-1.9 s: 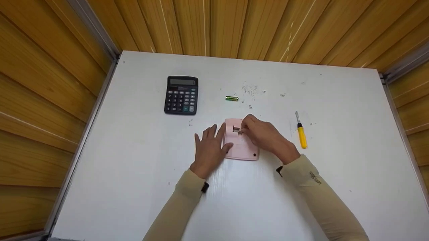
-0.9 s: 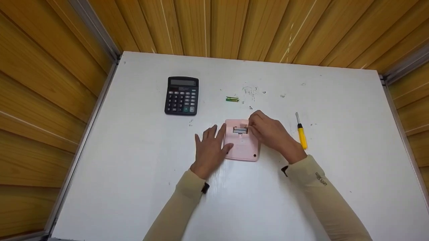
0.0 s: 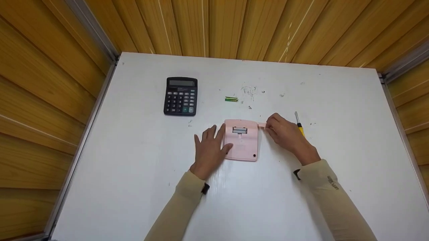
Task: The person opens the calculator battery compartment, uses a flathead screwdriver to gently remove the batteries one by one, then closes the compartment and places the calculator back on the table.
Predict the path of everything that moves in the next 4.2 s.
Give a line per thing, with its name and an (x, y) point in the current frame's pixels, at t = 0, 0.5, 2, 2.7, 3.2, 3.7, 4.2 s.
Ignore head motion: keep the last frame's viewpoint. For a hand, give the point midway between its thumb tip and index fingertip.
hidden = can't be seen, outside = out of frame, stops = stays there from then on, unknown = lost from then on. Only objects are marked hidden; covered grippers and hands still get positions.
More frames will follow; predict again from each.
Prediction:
yellow-handled screwdriver: (300, 129) (300, 129) (296, 114) (300, 128) stops
right hand: (270, 131) (272, 132) (296, 124) (305, 132) (305, 131) (303, 130) (306, 133)

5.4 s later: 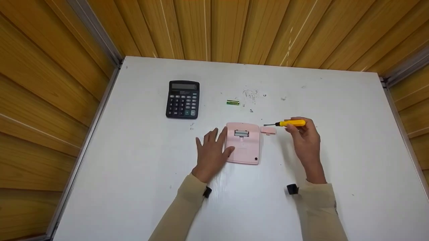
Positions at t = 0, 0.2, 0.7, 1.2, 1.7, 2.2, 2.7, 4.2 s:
yellow-handled screwdriver: (287, 123) (281, 124) (270, 125) (267, 125) (270, 126) (274, 129) (274, 128) (264, 123)
right hand: (294, 124) (287, 125) (275, 126) (271, 126) (275, 127) (281, 130) (281, 129) (265, 125)

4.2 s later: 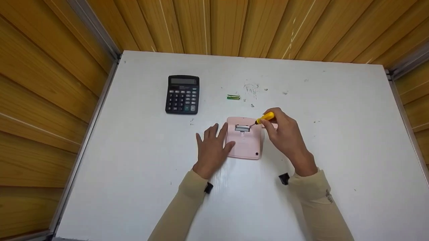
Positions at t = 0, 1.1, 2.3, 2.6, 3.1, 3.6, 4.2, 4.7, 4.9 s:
yellow-handled screwdriver: (265, 118) (276, 122) (276, 127) (277, 126) stops
right hand: (266, 121) (283, 122) (283, 128) (284, 126) stops

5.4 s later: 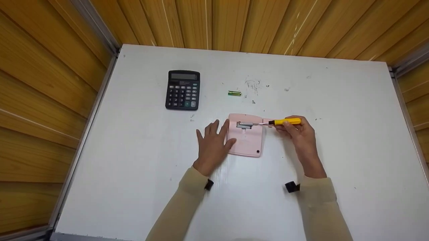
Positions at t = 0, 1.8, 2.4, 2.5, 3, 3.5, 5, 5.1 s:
yellow-handled screwdriver: (281, 122) (270, 121) (270, 121) (271, 121) (276, 124) stops
grey battery: (245, 127) (245, 127) (245, 127) (245, 127) (245, 127) (244, 126) (256, 145) (256, 145)
right hand: (289, 122) (275, 123) (274, 123) (276, 123) (283, 124) stops

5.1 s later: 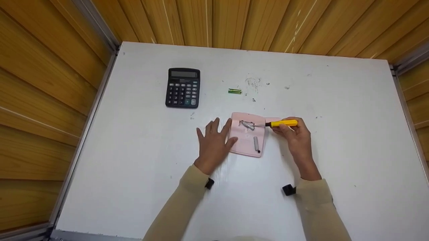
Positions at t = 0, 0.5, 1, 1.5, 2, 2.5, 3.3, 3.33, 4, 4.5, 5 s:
yellow-handled screwdriver: (278, 124) (286, 123) (245, 173) (282, 132) (305, 126) (300, 126) (294, 128) stops
right hand: (285, 124) (294, 124) (253, 173) (290, 135) (311, 128) (307, 132) (302, 131) (301, 130) (262, 127) (254, 129) (256, 125)

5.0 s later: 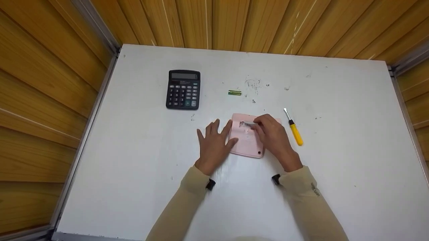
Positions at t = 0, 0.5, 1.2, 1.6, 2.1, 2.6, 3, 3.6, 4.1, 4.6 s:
pink battery cover: (279, 120) (279, 120) (279, 120) (279, 120) (279, 120) (279, 120) (272, 122) (271, 120) (270, 119) (259, 120)
grey battery: (250, 124) (257, 107) (255, 98) stops
right hand: (256, 126) (263, 111) (260, 100) (259, 97) (261, 96) (275, 116) (274, 125) (277, 126) (276, 124) (265, 126)

